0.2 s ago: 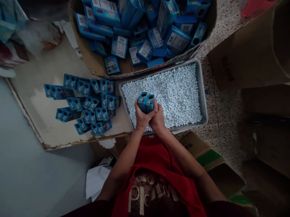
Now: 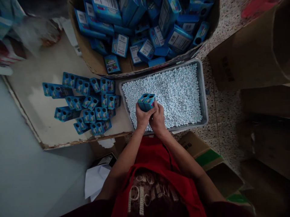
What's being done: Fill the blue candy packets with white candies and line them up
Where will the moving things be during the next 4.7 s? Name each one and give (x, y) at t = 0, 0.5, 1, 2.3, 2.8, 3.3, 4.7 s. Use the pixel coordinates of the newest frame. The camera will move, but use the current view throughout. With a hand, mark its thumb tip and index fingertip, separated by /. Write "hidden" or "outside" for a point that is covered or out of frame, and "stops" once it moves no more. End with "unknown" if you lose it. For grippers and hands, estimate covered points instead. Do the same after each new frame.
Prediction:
blue candy packet: (143, 101) (138, 107) (133, 112) (147, 102) (149, 103) (147, 94) (147, 100)
blue candy packet: (149, 102) (141, 110) (133, 117) (149, 107) (151, 107) (149, 101) (149, 106)
right hand: (150, 112)/(153, 100) (138, 97)/(136, 94) (160, 96)/(159, 92) (175, 92)/(167, 96) (177, 89)/(165, 95) (170, 100)/(156, 102) (178, 92)/(168, 91)

